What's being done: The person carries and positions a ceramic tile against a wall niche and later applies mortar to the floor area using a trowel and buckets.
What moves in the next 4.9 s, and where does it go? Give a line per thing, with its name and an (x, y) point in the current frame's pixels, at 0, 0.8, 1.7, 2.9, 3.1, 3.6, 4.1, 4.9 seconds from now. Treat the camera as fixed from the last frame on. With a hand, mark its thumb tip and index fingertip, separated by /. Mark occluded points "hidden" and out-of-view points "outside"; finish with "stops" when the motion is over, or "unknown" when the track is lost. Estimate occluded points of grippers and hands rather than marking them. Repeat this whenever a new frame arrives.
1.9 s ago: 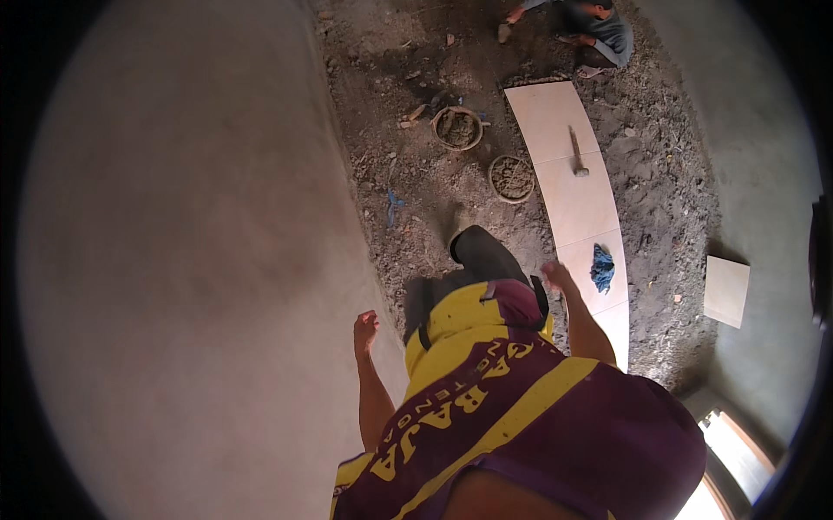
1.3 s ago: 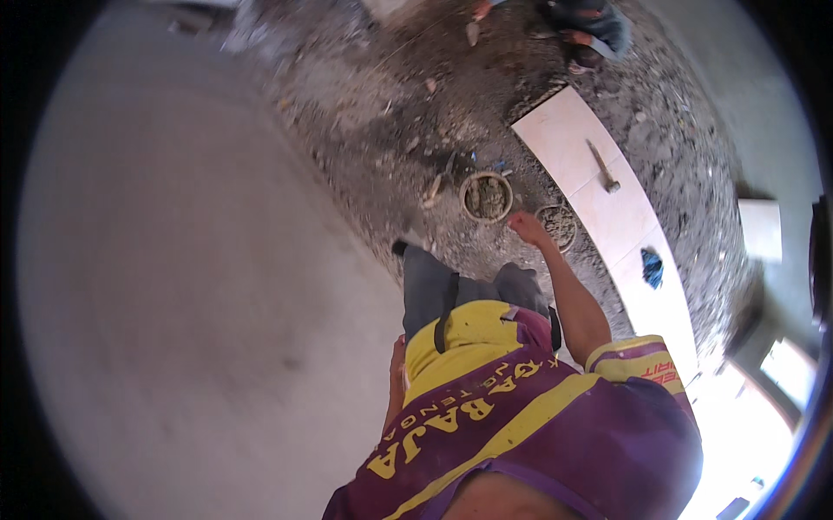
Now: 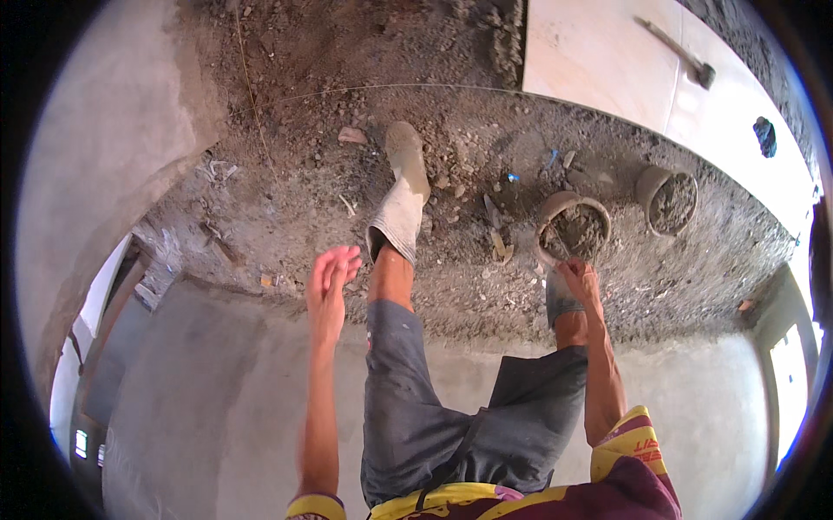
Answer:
mortar-stained bucket with rope handle: (573, 229) (416, 163) outside (542, 224) stops
mortar-stained bucket with thick crusted rim: (668, 200) (668, 200) (668, 200) (668, 200) (671, 200) (587, 177) (351, 104) (328, 52)
left hand: (346, 262)/(350, 253) (423, 148)/(433, 147) outside (504, 228)/(499, 220) (506, 219)/(503, 211) (471, 141)/(477, 143) (335, 84)/(343, 87) (264, 44)/(282, 45)
right hand: (560, 267)/(565, 269) (385, 321)/(421, 299) outside (667, 226)/(684, 229) (671, 222)/(670, 235) (616, 269)/(623, 283) (343, 155)/(377, 156) (364, 43)/(393, 55)

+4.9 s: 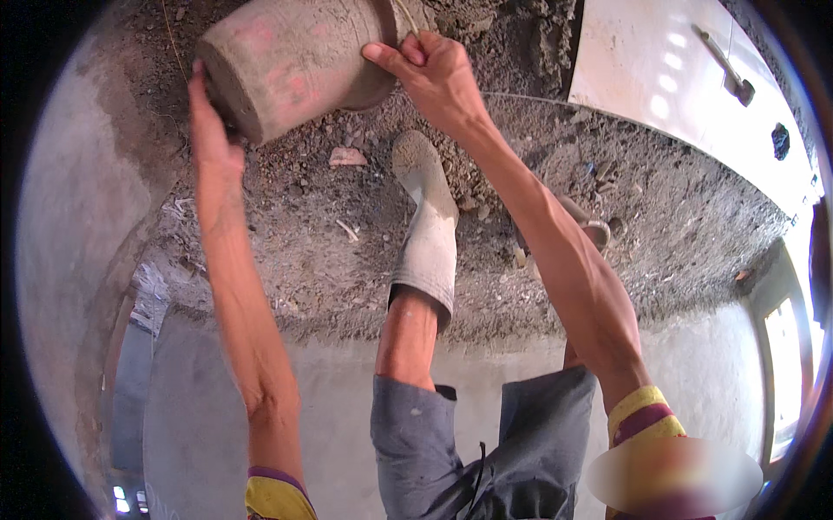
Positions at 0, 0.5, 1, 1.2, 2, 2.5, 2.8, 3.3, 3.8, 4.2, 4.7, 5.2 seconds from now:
mortar-stained bucket with rope handle: (583, 226) (583, 226) (583, 226) (583, 226) (581, 253) (652, 247) (683, 253) (628, 349) (484, 413) (466, 423) (498, 380) (505, 363)
mortar-stained bucket with thick crusted rim: (306, 58) (474, 116) (691, 233) (674, 226) (690, 275) (703, 307) (708, 313) (675, 326) (520, 372) (453, 397) (477, 351) (488, 332)
steel trowel with wooden handle: (516, 234) (516, 234) (516, 234) (516, 234) (516, 234) (516, 234) (516, 234) (516, 234) (516, 234) (516, 234) (519, 236) (497, 217)
left hand: (204, 67)/(232, 58) (324, 125)/(351, 96) (683, 254)/(667, 213) (588, 257)/(601, 217) (598, 246)/(596, 238) (666, 277)/(657, 274) (693, 284)/(683, 282) (668, 367)/(660, 359) (504, 431)/(504, 424) (459, 439)/(460, 431) (490, 409)/(488, 403) (490, 388)/(489, 382)
right hand: (372, 50)/(421, 68) (583, 210)/(612, 241) (704, 285)/(701, 300) (674, 257)/(675, 270) (699, 309)/(691, 305) (716, 343)/(710, 339) (718, 355)/(711, 348) (656, 390)/(673, 371) (657, 340)/(660, 330) (598, 297)/(599, 285) (514, 242)/(529, 231) (525, 235)/(527, 218)

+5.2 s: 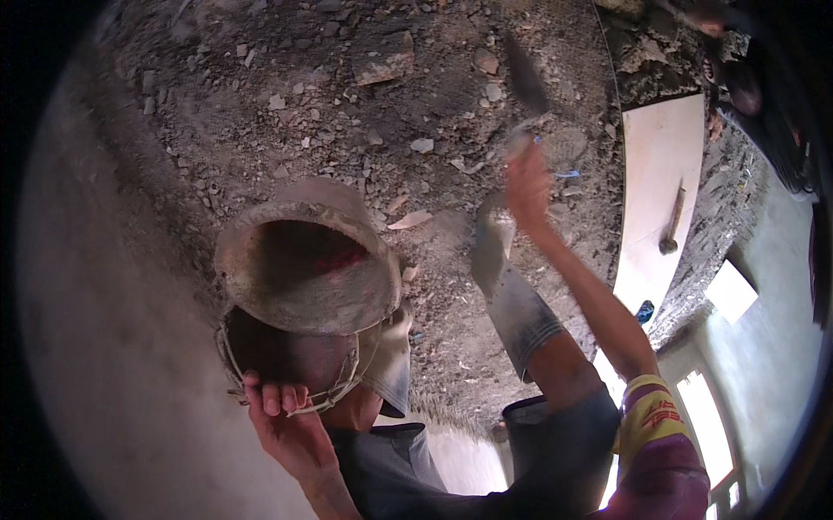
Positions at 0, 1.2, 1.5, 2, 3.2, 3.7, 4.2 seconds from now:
mortar-stained bucket with rope handle: (294, 354) (208, 320) (232, 320) (212, 314) (235, 354) (239, 359) (247, 370)
mortar-stained bucket with thick crusted rim: (310, 260) (222, 220) (237, 213) (196, 183) (229, 236) (233, 235) (236, 248)
steel trowel with wooden handle: (525, 97) outside outside outside (561, 117) (565, 162) (540, 33)
left hand: (246, 395)/(251, 378) (174, 382)/(172, 358) (177, 365)/(170, 331) (142, 378)/(126, 330) (177, 434)/(173, 394) (180, 448)/(172, 405) (189, 464)/(184, 420)
right hand: (509, 153)/(525, 141) outside outside (501, 30)/(509, 27) (516, 146)/(531, 136) (521, 180)/(527, 177) (504, 55)/(519, 51)

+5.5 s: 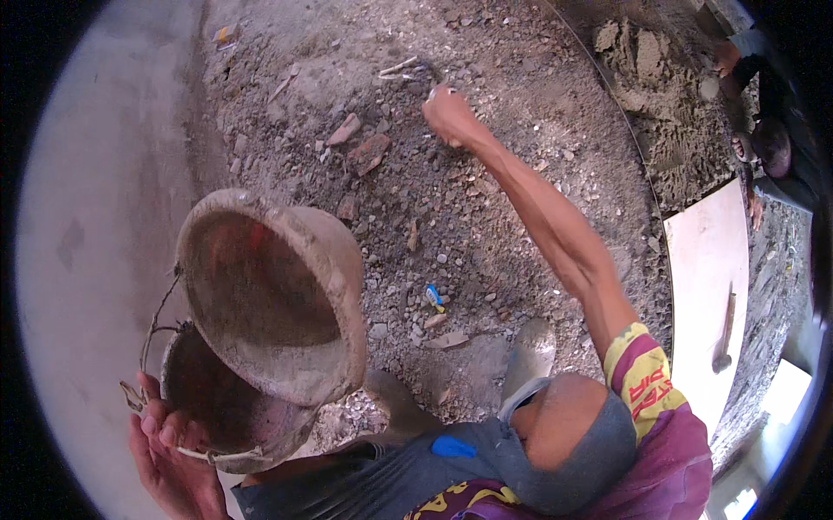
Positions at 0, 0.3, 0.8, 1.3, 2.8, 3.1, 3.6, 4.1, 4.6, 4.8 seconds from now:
mortar-stained bucket with rope handle: (234, 406) (235, 398) (228, 379) (232, 347) (237, 374) (235, 402) (240, 417) (241, 418) (244, 423) (243, 425)
mortar-stained bucket with thick crusted rim: (271, 295) (269, 289) (269, 282) (279, 263) (299, 292) (279, 312) (272, 317) (283, 327) (273, 324) (274, 323)
steel trowel with wooden handle: (436, 78) (437, 56) (540, 32) outside (560, 114) (556, 194) (476, 184) (523, 235) (574, 224) (602, 262)
left hand: (133, 415)/(143, 372) (135, 419)/(151, 376) (133, 396)/(159, 360) (148, 390)/(169, 363) (140, 420)/(162, 389) (143, 438)/(164, 402) (143, 455)/(161, 407) (148, 462)/(167, 415) stops
right hand: (412, 112)/(426, 109) (440, 95)/(452, 90) (532, 55)/(540, 49) (516, 15)/(529, 12) (537, 151)/(547, 135) (527, 252)/(538, 232) (458, 246)/(468, 219) (484, 291)/(503, 266) (541, 286)/(556, 264) (570, 304)/(589, 283)

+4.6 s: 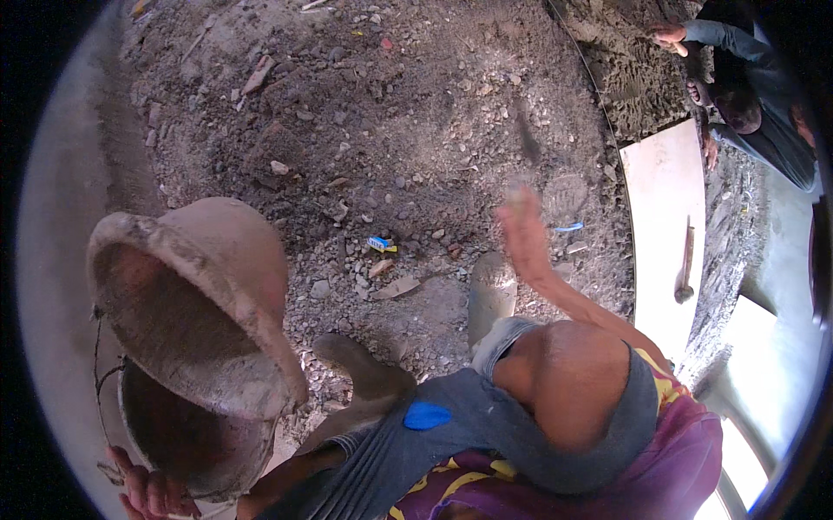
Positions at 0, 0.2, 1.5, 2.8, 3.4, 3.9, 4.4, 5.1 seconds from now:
mortar-stained bucket with rope handle: (195, 434) (195, 438) (191, 439) (185, 434) (183, 431) (179, 427) (185, 428) (162, 407)
mortar-stained bucket with thick crusted rim: (198, 305) (199, 304) (188, 298) (217, 322) (229, 343) (221, 331) (242, 339) (280, 376)
steel trowel with wooden handle: (526, 149) (557, 190) (336, 158) hidden (369, 213) (285, 76) (257, 97) (239, 136)
left hand: (119, 500)/(118, 444) (123, 507)/(114, 450) (111, 496)/(99, 446) (123, 493)/(117, 449) (126, 494)/(126, 457) (126, 492)/(125, 454) (132, 488)/(136, 457) (162, 509)/(179, 473)
right hand: (494, 217)/(508, 193) (526, 236)/(545, 213) (386, 191)/(389, 167) (334, 194)/(334, 172) (372, 171)/(380, 146) (310, 66)/(326, 48) (277, 89)/(296, 68) (263, 128)/(275, 103)

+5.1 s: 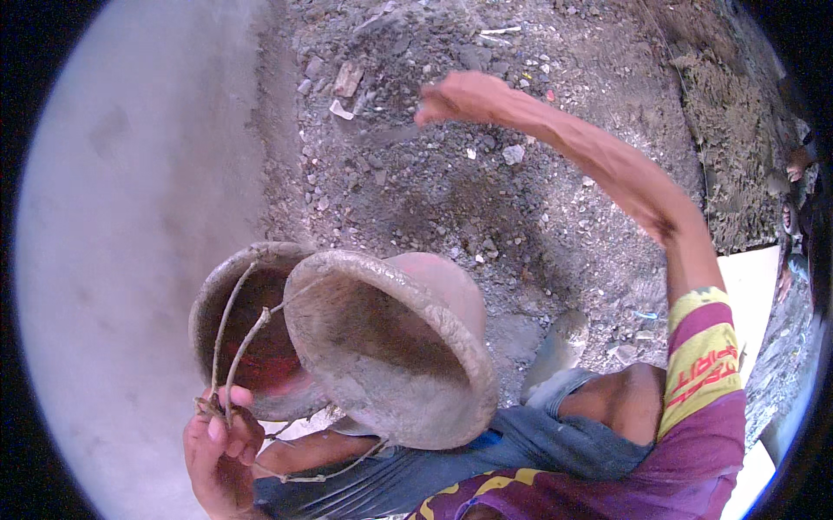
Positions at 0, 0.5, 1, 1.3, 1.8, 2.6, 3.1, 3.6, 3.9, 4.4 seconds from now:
mortar-stained bucket with rope handle: (258, 330) (260, 327) (272, 348) (262, 332) (260, 341) (268, 343) (259, 328) (271, 312) (268, 279) (288, 275)
mortar-stained bucket with thick crusted rim: (392, 347) (385, 335) (390, 339) (395, 330) (397, 339) (401, 336) (396, 327) (387, 298) (391, 271) (425, 289)
steel trowel with wooden handle: (401, 125) (465, 111) (519, 149) (486, 151) (462, 102) (522, 55) (479, 22) (503, 18) (461, 43) (425, 13)
left hand: (206, 417)/(237, 391) (206, 415)/(232, 381) (210, 414)/(226, 370) (225, 413)/(243, 368) (234, 408)/(253, 365) (229, 410)/(250, 359) (236, 419)/(256, 375) (232, 380)/(248, 341) (229, 372)/(246, 328) (249, 375)/(275, 340)
right hand: (427, 128)/(441, 109) (505, 112)/(515, 96) (549, 145)/(557, 136) (508, 131)/(517, 114) (484, 89)/(507, 78) (542, 65)/(556, 59) (507, 28)/(527, 31) (524, 27)/(537, 29) (487, 45)/(494, 43) (441, 26)/(462, 31)

